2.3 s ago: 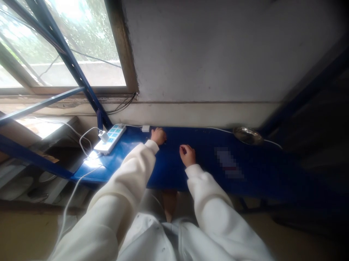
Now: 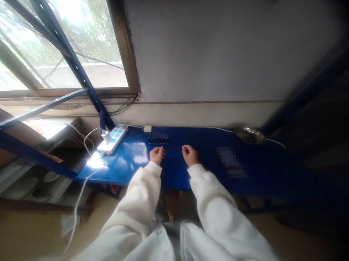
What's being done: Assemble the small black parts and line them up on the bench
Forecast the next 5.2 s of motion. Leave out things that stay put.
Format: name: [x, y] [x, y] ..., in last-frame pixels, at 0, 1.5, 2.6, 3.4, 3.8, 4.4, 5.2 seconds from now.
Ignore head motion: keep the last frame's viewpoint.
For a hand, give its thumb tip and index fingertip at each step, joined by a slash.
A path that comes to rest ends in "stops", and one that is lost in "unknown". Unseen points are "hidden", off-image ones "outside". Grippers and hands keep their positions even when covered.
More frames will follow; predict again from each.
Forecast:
small black part: [167, 141] [168, 141] [173, 142] [175, 146] stops
left hand: [164, 146]/[164, 151] [164, 147]/[164, 151] [171, 141]/[172, 139] [173, 143]/[171, 142] [169, 140]/[169, 143] [167, 139]/[166, 140] [177, 145]/[175, 146]
right hand: [183, 148]/[182, 148] [167, 144]/[168, 144] [176, 144]/[175, 143] [179, 137]/[181, 148] [179, 139]/[178, 147] [178, 147]/[180, 148] [175, 149]/[175, 149]

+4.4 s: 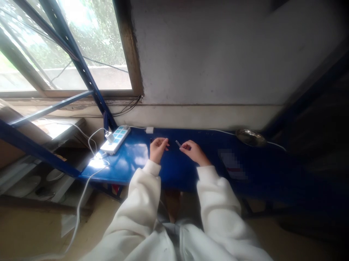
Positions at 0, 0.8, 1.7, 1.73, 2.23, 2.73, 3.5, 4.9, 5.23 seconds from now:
small black part: [178, 144] [178, 146] [186, 133] stops
small black part: [165, 142] [165, 142] [165, 142] [165, 142] [165, 142] [165, 142] [165, 142] [169, 142] [174, 144]
left hand: [169, 140]/[168, 141] [178, 146]/[176, 147] [171, 147]/[170, 149] [171, 147]/[170, 149] [171, 147]/[171, 150] [171, 147]/[171, 150] [170, 147]/[170, 150] [163, 143]/[164, 145] [174, 144]/[175, 139]
right hand: [180, 148]/[182, 149] [176, 150]/[177, 150] [185, 137]/[186, 138] stops

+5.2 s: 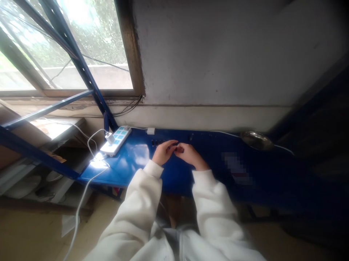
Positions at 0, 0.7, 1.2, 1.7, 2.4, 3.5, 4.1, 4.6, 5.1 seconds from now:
left hand: [176, 147]/[177, 141] [180, 147]/[177, 143] [177, 145]/[175, 144] [175, 141]/[174, 149] [178, 141]/[177, 143] [177, 140]/[176, 138] [177, 140]/[176, 139] [175, 138]/[174, 146] [177, 140]/[176, 137]
right hand: [176, 152]/[177, 153] [188, 139]/[187, 151] [187, 139]/[187, 152] [186, 138]/[186, 150] [190, 139]/[189, 149] [188, 140]/[186, 141] [189, 140]/[187, 143] [187, 141]/[185, 143] [192, 138]/[187, 141]

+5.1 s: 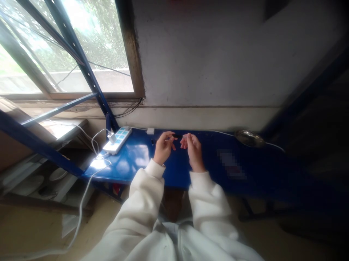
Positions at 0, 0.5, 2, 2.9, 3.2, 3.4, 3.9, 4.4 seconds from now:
small black part: [177, 138] [179, 139] [179, 140] [174, 135] [176, 137] [177, 140] [189, 138] [187, 138]
left hand: [175, 137]/[174, 135] [176, 138]/[174, 138] [171, 135]/[169, 141] [174, 135]/[172, 138] [175, 136]/[173, 138] [178, 138]/[176, 137] [173, 149]/[173, 153] [173, 150]/[174, 155]
right hand: [188, 134]/[184, 138] [186, 135]/[183, 143] [181, 139]/[181, 143] [175, 140]/[175, 140] [174, 142]/[175, 142] [174, 143]/[178, 145] [189, 141]/[190, 142] [186, 140]/[186, 140]

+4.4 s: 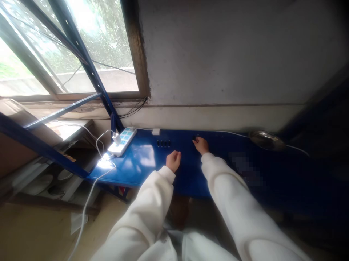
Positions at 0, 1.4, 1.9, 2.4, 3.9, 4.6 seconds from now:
small black part: [169, 144] [169, 144] [169, 143] [183, 145] stops
left hand: [180, 153]/[181, 157] [171, 148]/[168, 139] [171, 148]/[169, 139] [178, 142]/[177, 144] [172, 140]/[171, 150] [181, 145]/[178, 148]
right hand: [193, 141]/[194, 141] [196, 148]/[196, 144] [183, 154]/[181, 153] [189, 146]/[189, 150] [182, 148]/[182, 146] [183, 147]/[183, 147]

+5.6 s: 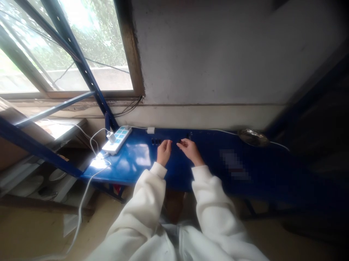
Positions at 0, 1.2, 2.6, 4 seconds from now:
small black part: [178, 142] [187, 141] stops
left hand: [171, 141]/[173, 143] [171, 148]/[172, 154] [171, 148]/[171, 151] [161, 144]/[161, 139]
right hand: [177, 144]/[179, 144] [187, 143]/[188, 143] [191, 144]/[192, 143] [185, 149]/[182, 147]

